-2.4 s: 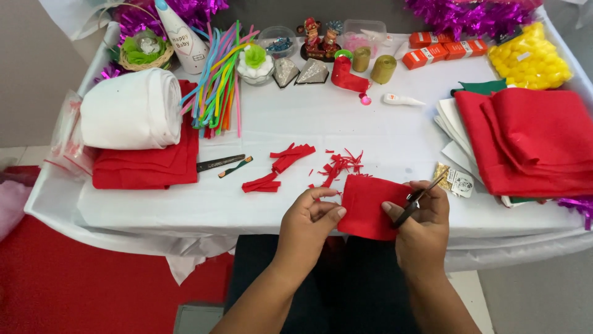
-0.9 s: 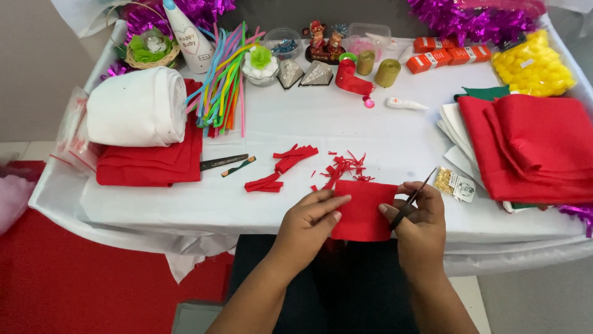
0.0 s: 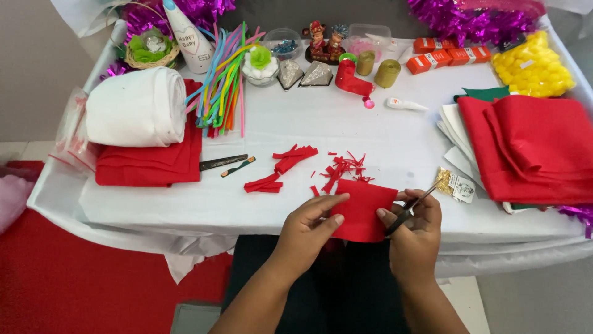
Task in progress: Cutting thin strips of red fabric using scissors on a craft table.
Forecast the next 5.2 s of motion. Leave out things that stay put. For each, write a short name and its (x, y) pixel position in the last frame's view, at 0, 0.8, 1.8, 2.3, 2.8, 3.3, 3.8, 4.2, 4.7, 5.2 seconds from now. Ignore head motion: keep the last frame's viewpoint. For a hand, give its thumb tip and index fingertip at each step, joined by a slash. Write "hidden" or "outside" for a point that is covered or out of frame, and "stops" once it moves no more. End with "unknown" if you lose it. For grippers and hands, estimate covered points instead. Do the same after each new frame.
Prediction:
black-handled scissors: (408, 208) (370, 233) (352, 237) (351, 236) (349, 235) (354, 234) (357, 233) (359, 231) (365, 227) (365, 226)
red felt square: (363, 212) (344, 210) (317, 189) (319, 189) (317, 188) (326, 195) (333, 201) (336, 204) (342, 207) (341, 209)
left hand: (341, 217)/(347, 193) (337, 203)/(333, 184) (326, 203)/(305, 162) (325, 203)/(306, 163) (324, 203)/(305, 163) (333, 211)/(317, 169) (340, 219)/(324, 174) (344, 221)/(330, 177) (351, 229)/(341, 184) (352, 228)/(343, 184)
right hand: (382, 212)/(409, 197) (347, 235)/(369, 213) (338, 252)/(341, 239) (338, 250)/(338, 236) (335, 253)/(340, 239) (338, 249)/(346, 236) (342, 243)/(344, 228) (342, 243)/(351, 232) (348, 235)/(352, 226) (347, 231)/(357, 230)

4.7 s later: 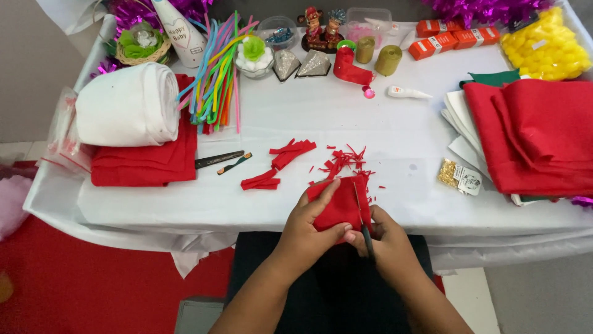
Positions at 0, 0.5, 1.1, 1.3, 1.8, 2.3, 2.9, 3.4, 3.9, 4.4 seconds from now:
black-handled scissors: (363, 224) (363, 222) (359, 208) (373, 193) (386, 200) (396, 208) (383, 214) (386, 222) (364, 194) (369, 190)
red felt square: (338, 204) (338, 205) (332, 202) (324, 199) (313, 198) (316, 205) (316, 209) (314, 211) (318, 215) (323, 213)
long red felt strip: hidden hidden (364, 194) (379, 181) (387, 184) (391, 183) (407, 185) stops
left hand: (348, 226)/(337, 180) (349, 226)/(339, 180) (345, 215)/(334, 176) (332, 214)/(324, 174) (315, 204)/(286, 156) (306, 192)/(313, 173) (309, 191)/(308, 174) (307, 196)/(300, 169) (314, 203)/(314, 182) (306, 196)/(318, 189)
right hand: (345, 232)/(350, 222) (345, 228)/(355, 226) (342, 217)/(358, 217) (354, 208)/(377, 186) (377, 217)/(401, 154) (384, 219)/(393, 195) (377, 230)/(390, 201) (382, 238)/(383, 211) (336, 209)/(368, 181) (341, 201)/(372, 177)

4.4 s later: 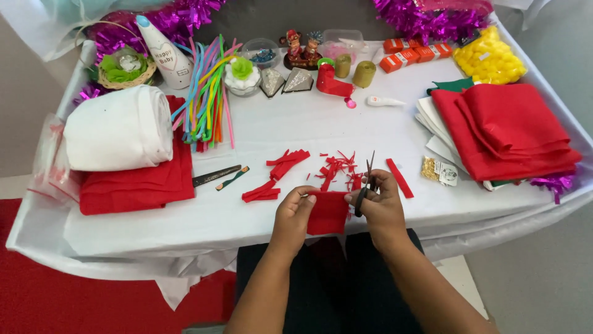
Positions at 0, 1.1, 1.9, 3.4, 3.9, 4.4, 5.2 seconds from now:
black-handled scissors: (366, 186) (363, 191) (369, 191) (369, 190) (350, 239) stops
red felt square: (327, 212) (331, 215) (336, 213) (351, 224) (323, 187) (325, 187) (333, 192)
left hand: (312, 196)/(321, 189) (329, 206)/(325, 198) (328, 208)/(328, 198) (344, 228)/(348, 211) (321, 205)/(314, 183) (327, 209)/(315, 181) (332, 214)/(322, 185)
right hand: (342, 199)/(367, 175) (341, 205)/(366, 179) (348, 205)/(372, 179) (354, 205)/(371, 179) (340, 248)/(337, 232) (346, 252)/(341, 241) (338, 247)/(337, 240)

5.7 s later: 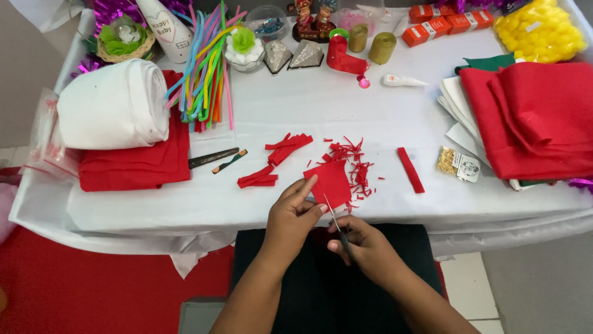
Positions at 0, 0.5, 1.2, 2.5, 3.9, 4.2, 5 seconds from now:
black-handled scissors: (340, 231) (339, 230) (337, 234) (338, 223) (351, 197) (340, 198) (368, 187)
red felt square: (330, 184) (334, 190) (333, 194) (346, 196) (311, 177) stops
short red felt strip: hidden hidden hidden (327, 207) (300, 194) (292, 192) (326, 218)
left hand: (325, 207)/(315, 174) (327, 213)/(320, 182) (317, 207)/(316, 181) (325, 217)/(318, 179) (296, 200)/(295, 170) (294, 201)/(281, 162) (327, 219)/(338, 186)
right hand: (329, 242)/(329, 233) (326, 243)/(333, 233) (324, 247)/(330, 235) (316, 234)/(326, 221) (325, 214)/(334, 192) (320, 211)/(329, 191) (341, 208)/(352, 188)

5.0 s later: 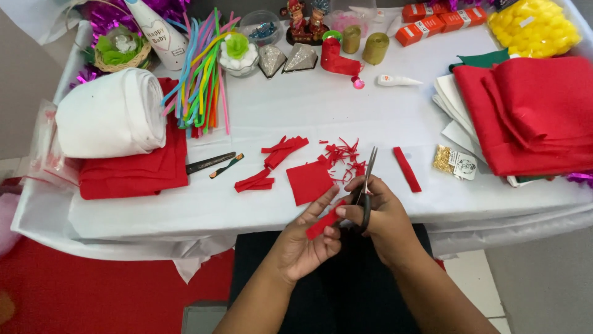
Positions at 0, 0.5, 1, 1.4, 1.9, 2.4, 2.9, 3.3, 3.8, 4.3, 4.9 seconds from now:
black-handled scissors: (365, 188) (385, 184) (363, 220) (363, 221) (339, 207) (319, 172) (300, 191) (343, 233) (374, 233) stops
short red felt strip: (325, 221) (343, 209) (337, 210) (329, 202) (316, 203) (273, 197) (253, 198) (308, 181) (351, 186) (354, 189) (353, 193)
left hand: (325, 222)/(336, 188) (333, 220)/(330, 207) (325, 209)/(333, 201) (329, 211)/(325, 194) (314, 207)/(302, 183) (264, 195)/(259, 189) (251, 197)/(242, 173) (309, 199)/(306, 165) (356, 206)/(347, 170) (355, 202)/(346, 169) (353, 205)/(347, 177)
right hand: (339, 210)/(350, 190) (354, 199)/(370, 182) (346, 219)/(354, 208) (335, 226)/(346, 209) (314, 214)/(326, 197) (291, 183)/(309, 167) (280, 211)/(282, 180) (327, 251)/(332, 239) (357, 251)/(365, 240) stops

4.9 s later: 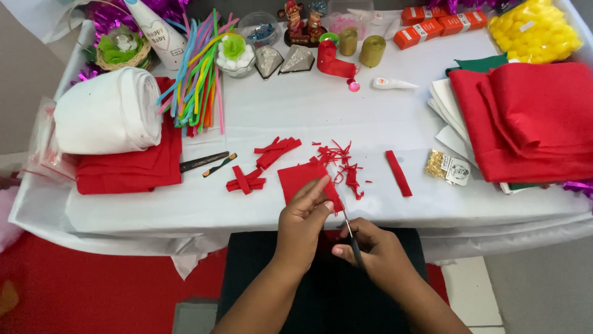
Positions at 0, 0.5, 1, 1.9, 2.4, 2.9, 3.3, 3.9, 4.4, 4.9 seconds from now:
short red felt strip: (332, 193) (330, 194) (332, 194) (335, 196) (342, 201) (341, 201) (346, 208) stops
left hand: (331, 204)/(327, 177) (334, 206)/(325, 176) (335, 206)/(328, 178) (336, 208)/(335, 180) (342, 213)/(339, 181) (341, 213)/(337, 179) (346, 218)/(344, 184) (350, 217)/(346, 184) (350, 221)/(347, 186) (350, 221)/(348, 188)
right hand: (333, 250)/(343, 242) (335, 252)/(347, 243) (334, 254)/(345, 243) (336, 251)/(347, 245) (339, 247)/(349, 240) (338, 245)/(349, 239) (341, 242)/(347, 236) (340, 240)/(349, 235) (340, 236)/(356, 236) (338, 235)/(348, 232)

